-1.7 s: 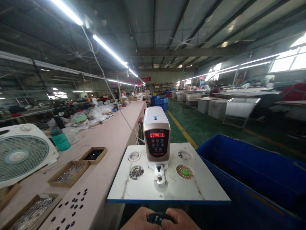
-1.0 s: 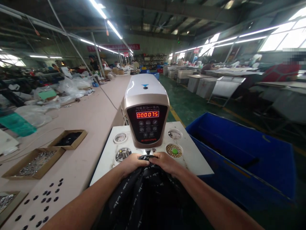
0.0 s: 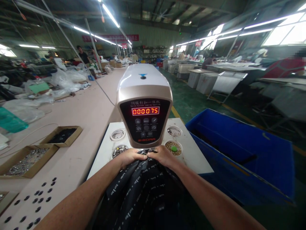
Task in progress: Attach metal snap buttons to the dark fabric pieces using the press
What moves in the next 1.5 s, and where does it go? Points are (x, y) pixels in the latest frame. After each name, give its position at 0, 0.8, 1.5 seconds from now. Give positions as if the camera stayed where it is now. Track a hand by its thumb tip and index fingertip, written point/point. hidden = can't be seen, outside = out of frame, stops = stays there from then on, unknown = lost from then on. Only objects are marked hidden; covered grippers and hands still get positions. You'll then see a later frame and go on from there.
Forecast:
left hand: (147, 158)/(148, 158) (145, 156)/(144, 160) (144, 157)/(141, 160)

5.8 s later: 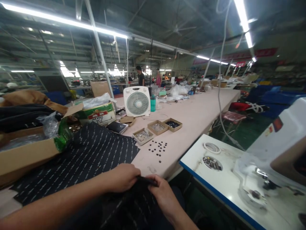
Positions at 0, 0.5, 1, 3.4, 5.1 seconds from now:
dark fabric piece with white lettering: (131, 208) (133, 216) (143, 213) (179, 194) hidden
left hand: (135, 179)/(136, 184) (148, 170)/(148, 174) (139, 169)/(143, 173) (176, 206)/(173, 202) unknown
right hand: (149, 191)/(143, 183) (152, 191)/(153, 191) (161, 181)/(158, 183) (182, 194)/(182, 202) (163, 161)/(161, 163)

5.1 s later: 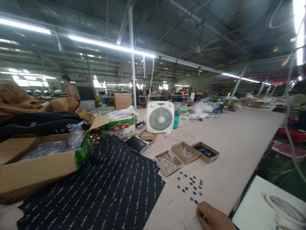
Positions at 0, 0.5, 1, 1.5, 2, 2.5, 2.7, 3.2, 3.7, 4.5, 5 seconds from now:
right hand: (202, 216)/(199, 218) (205, 218)/(200, 219) (205, 223)/(199, 223) outside outside unknown

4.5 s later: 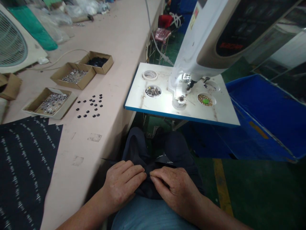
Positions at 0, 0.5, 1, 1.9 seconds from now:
dark fabric piece with white lettering: (147, 183) (148, 181) (148, 177) (153, 175)
left hand: (140, 182)/(147, 176) (139, 177)/(146, 174) (145, 173)/(148, 172) (155, 172)/(147, 173)
right hand: (153, 178)/(149, 179) (153, 188)/(149, 177) (156, 179)/(150, 178) (161, 168)/(155, 168)

